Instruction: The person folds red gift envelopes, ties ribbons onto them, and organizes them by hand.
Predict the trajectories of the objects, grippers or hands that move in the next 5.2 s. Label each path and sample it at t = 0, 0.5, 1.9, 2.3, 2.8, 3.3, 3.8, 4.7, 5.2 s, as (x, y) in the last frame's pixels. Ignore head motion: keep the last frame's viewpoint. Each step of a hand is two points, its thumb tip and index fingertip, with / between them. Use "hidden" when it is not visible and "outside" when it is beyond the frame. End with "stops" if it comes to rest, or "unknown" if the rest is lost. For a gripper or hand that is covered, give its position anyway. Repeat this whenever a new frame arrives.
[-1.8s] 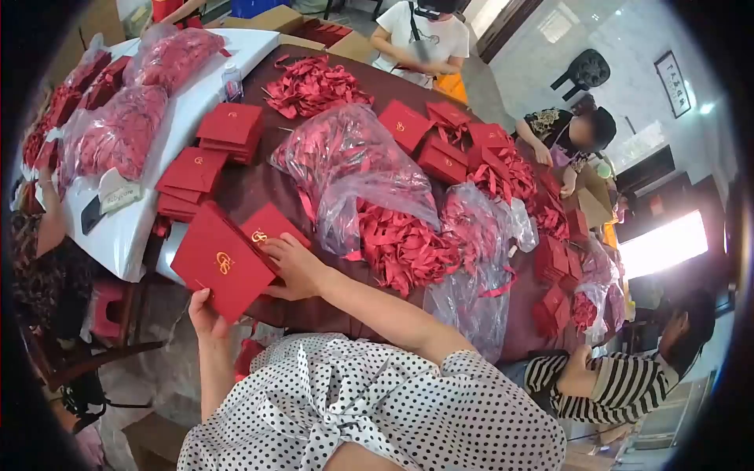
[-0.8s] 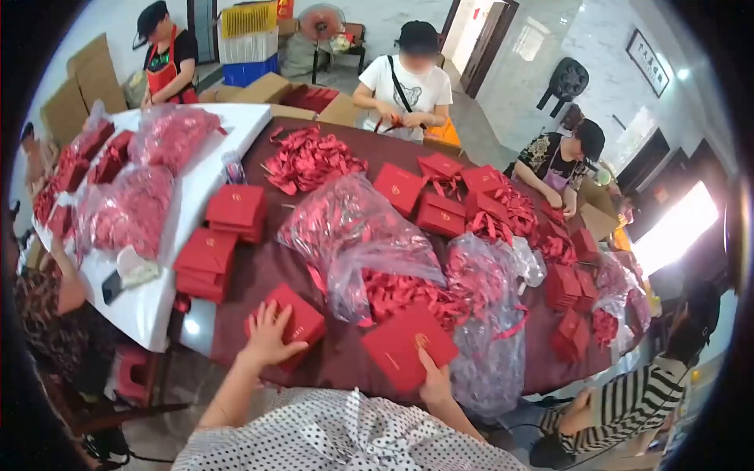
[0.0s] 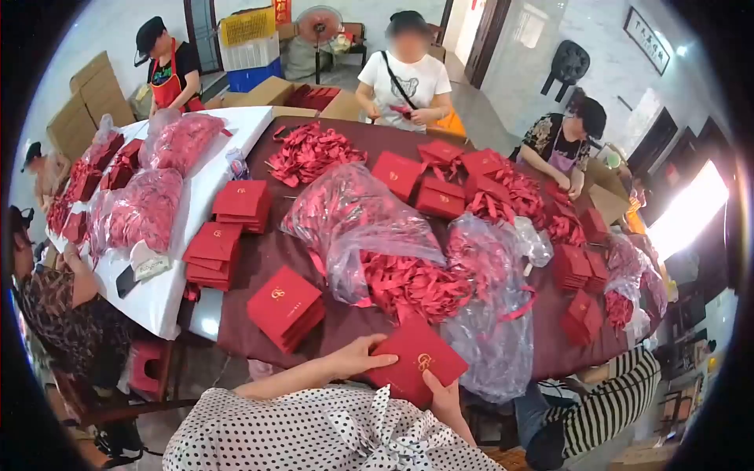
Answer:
thin stack of red paper gift bags: (415, 361) (487, 394) outside outside outside hidden hidden hidden hidden
thick stack of red paper gift bags: (285, 307) (285, 307) (285, 307) (285, 307) (285, 307) (285, 307) (285, 307) (286, 329) (314, 323)
left hand: (394, 351)/(398, 329) (466, 400)/(464, 387) (513, 450)/(509, 448) (512, 451)/(510, 448) (503, 457)/(503, 450) (498, 457)/(497, 447) (450, 378)/(445, 374) (278, 315)/(277, 316) (301, 332)/(276, 316)
right hand: (430, 368)/(433, 349) (490, 417)/(492, 400) outside outside outside (546, 443)/(548, 438) (552, 411)/(556, 405) (293, 297)/(316, 286) (314, 323)/(326, 297)

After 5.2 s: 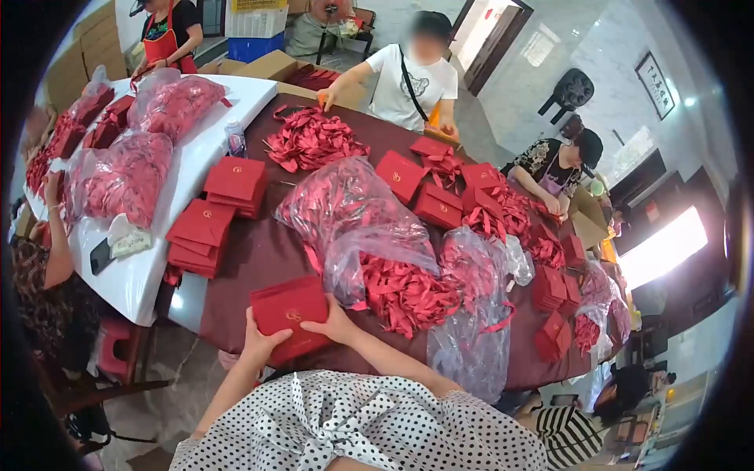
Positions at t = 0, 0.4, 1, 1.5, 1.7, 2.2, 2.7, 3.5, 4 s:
thick stack of red paper gift bags: (291, 317) (303, 315) (306, 310) (296, 302) (296, 301) (295, 298) (294, 296) (288, 298) (302, 297)
left hand: (280, 326)/(254, 306) (288, 329)/(279, 296) (291, 331)/(279, 298) (279, 296)/(279, 298) (279, 296)/(274, 299) (280, 294)/(266, 293) (282, 292)/(260, 283) (303, 331)/(307, 288) (304, 332)/(308, 288)
right hand: (294, 317)/(306, 292) (304, 334)/(321, 298) (304, 335)/(320, 303) (307, 302)/(316, 298) (309, 300)/(317, 298) (305, 296)/(311, 305) (306, 296)/(313, 305) (361, 284)/(369, 260) (388, 282)/(384, 268)

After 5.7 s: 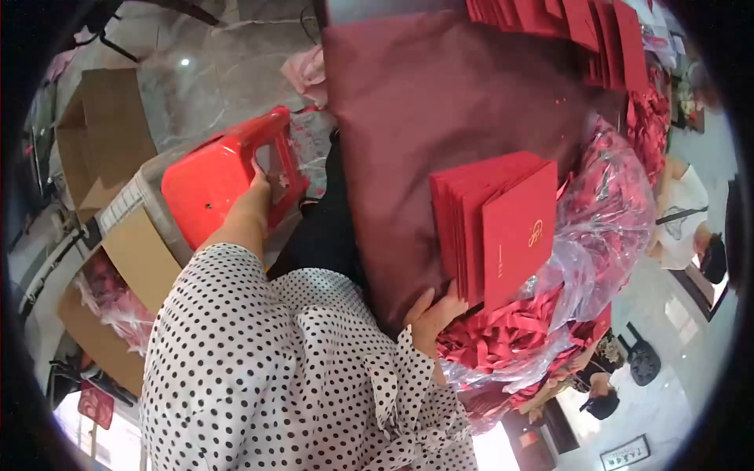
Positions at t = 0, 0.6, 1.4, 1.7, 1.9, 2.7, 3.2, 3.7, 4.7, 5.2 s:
thick stack of red paper gift bags: (495, 230) (495, 230) (476, 242) (458, 181) (480, 190) (490, 186) (462, 225) (476, 213) (475, 182) (497, 157)
red paper gift bag with gold logo: hidden hidden hidden hidden hidden hidden hidden hidden (494, 210) (517, 202)
red plastic stool: (226, 179) (249, 178) hidden hidden hidden hidden hidden hidden hidden hidden
left hand: (266, 155)/(283, 154) (345, 170)/(352, 180) (550, 300)/(605, 258) (456, 259)/(541, 253) (458, 241)/(537, 242) (502, 210)/(549, 201) (522, 217)/(561, 206) (520, 223)/(554, 200) (531, 200)/(541, 190) (538, 241)/(543, 230)
right hand: (434, 276)/(460, 263) (415, 288)/(439, 271) (439, 290)/(469, 277) (438, 288)/(466, 279) (439, 286)/(461, 282) (515, 242)/(522, 245) (510, 256)/(524, 251) (510, 261)/(527, 255) (501, 254)/(516, 250) (502, 260)/(521, 262)

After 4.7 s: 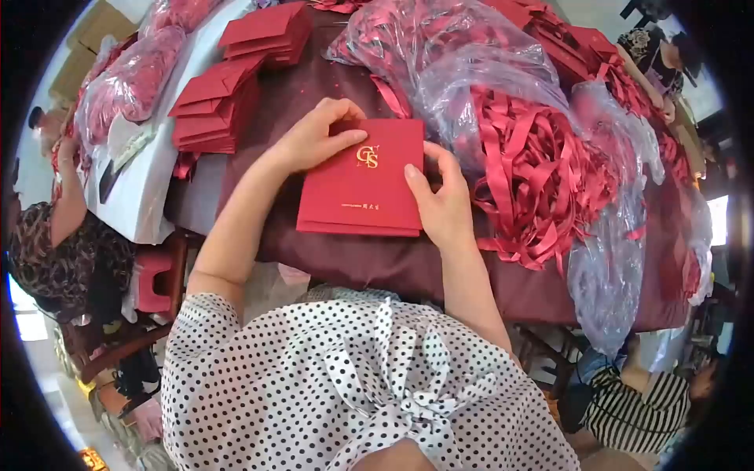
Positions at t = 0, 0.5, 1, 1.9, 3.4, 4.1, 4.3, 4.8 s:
thick stack of red paper gift bags: (363, 179) (340, 162) (383, 203) (353, 169) (312, 193) stops
red paper gift bag with gold logo: (363, 173) (338, 156) (383, 199) (366, 169) (376, 193) (387, 177) (391, 175) (405, 188)
red satin ribbon: hidden hidden (469, 264) (479, 197) (444, 218) (451, 163) (481, 197) (416, 121)
left hand: (358, 136)/(355, 123) (399, 128)/(393, 122) (397, 134)/(389, 129) (387, 120)/(386, 122) (392, 132)/(387, 124) (366, 150)/(354, 136) (367, 147)/(353, 132) (374, 155)/(356, 133)
right hand: (409, 171)/(420, 150) (412, 171)/(427, 147) (475, 261)/(479, 247) (407, 138)/(413, 131) (396, 137)/(402, 122) (440, 182)/(455, 135) (509, 257)/(521, 238) (445, 184)/(438, 153)

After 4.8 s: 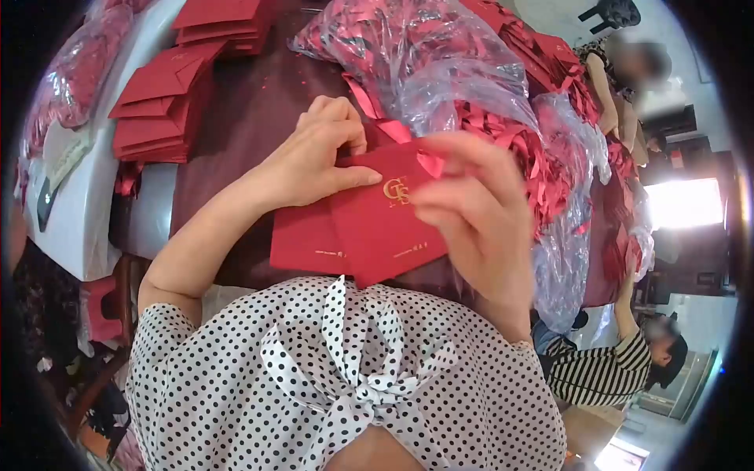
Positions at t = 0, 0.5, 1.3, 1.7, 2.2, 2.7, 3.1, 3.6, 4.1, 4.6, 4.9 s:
thick stack of red paper gift bags: (306, 235) (306, 235) (306, 235) (306, 235) (306, 235) (306, 235) (306, 235) (306, 235) (313, 196) (302, 144) (302, 144)
red paper gift bag with gold logo: (391, 212) (366, 208) (358, 210) (361, 226) (372, 236) (389, 247) (417, 220) (525, 213) (406, 213) (389, 220) (390, 227)
red satin ribbon: (431, 162) (377, 132) (373, 125) (380, 137) (353, 158) (387, 175) (389, 139) (573, 144) (378, 154) (379, 149) (377, 124)
left hand: (355, 174)/(337, 151) (353, 122)/(358, 143) (361, 135)/(341, 145) (347, 158)/(346, 169) (343, 156)/(337, 145) (371, 145)/(368, 154) (346, 119)/(346, 125) (356, 159)/(357, 115) (358, 178)/(389, 135) (363, 184)/(390, 172) (394, 163)/(401, 156)
right hand: (455, 228)/(459, 205) (379, 144)/(382, 135) (359, 168)/(362, 160) (360, 190)/(368, 169) (362, 224)/(381, 211) (389, 268)/(398, 253) (399, 277)/(424, 226) (525, 240)/(563, 209) (503, 161)/(475, 146) (430, 171)/(417, 165) (424, 172)/(416, 161)

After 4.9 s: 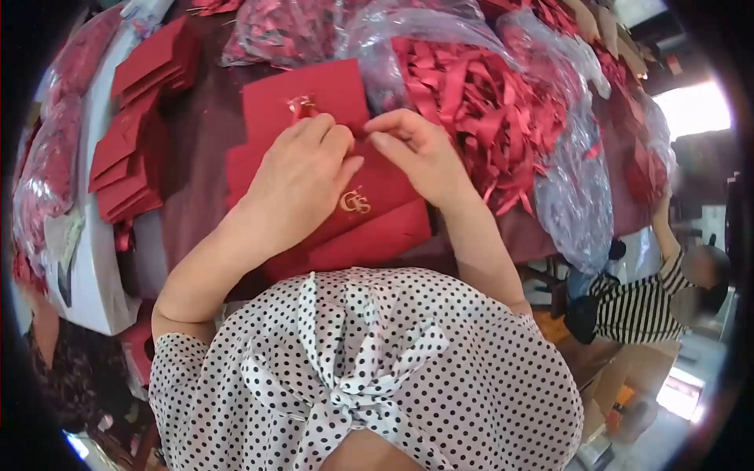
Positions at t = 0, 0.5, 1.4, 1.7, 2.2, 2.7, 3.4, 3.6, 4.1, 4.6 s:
red paper gift bag with gold logo: (359, 212) (365, 219) (361, 218) (359, 220) (352, 228) (353, 229) (359, 240) (352, 241) (353, 238) (342, 207)
red satin ribbon: (303, 112) (326, 118) (318, 121) (314, 123) (330, 125) (327, 124) (340, 135) (345, 126) (354, 146) (326, 126)
red satin ribbon: hidden hidden (475, 214) (399, 180) (386, 169) (378, 186) (376, 203) (385, 198) (406, 200) (440, 229)
left hand: (336, 145)/(339, 135) (359, 170)/(349, 170) (354, 171)/(348, 172) (357, 168)/(357, 170) (360, 177)/(358, 181) (364, 173)/(352, 178) (364, 177)/(360, 175) (362, 187)/(363, 184) (301, 116)/(288, 101) (312, 190)/(282, 186)
right hand: (389, 143)/(379, 134) (553, 172)/(552, 164) (477, 213)/(477, 206) (398, 174)/(389, 163) (394, 176)/(397, 168) (386, 185)/(386, 179) (387, 184)/(394, 165) (385, 202)/(391, 185) (395, 206)/(403, 179) (521, 319)/(533, 298)

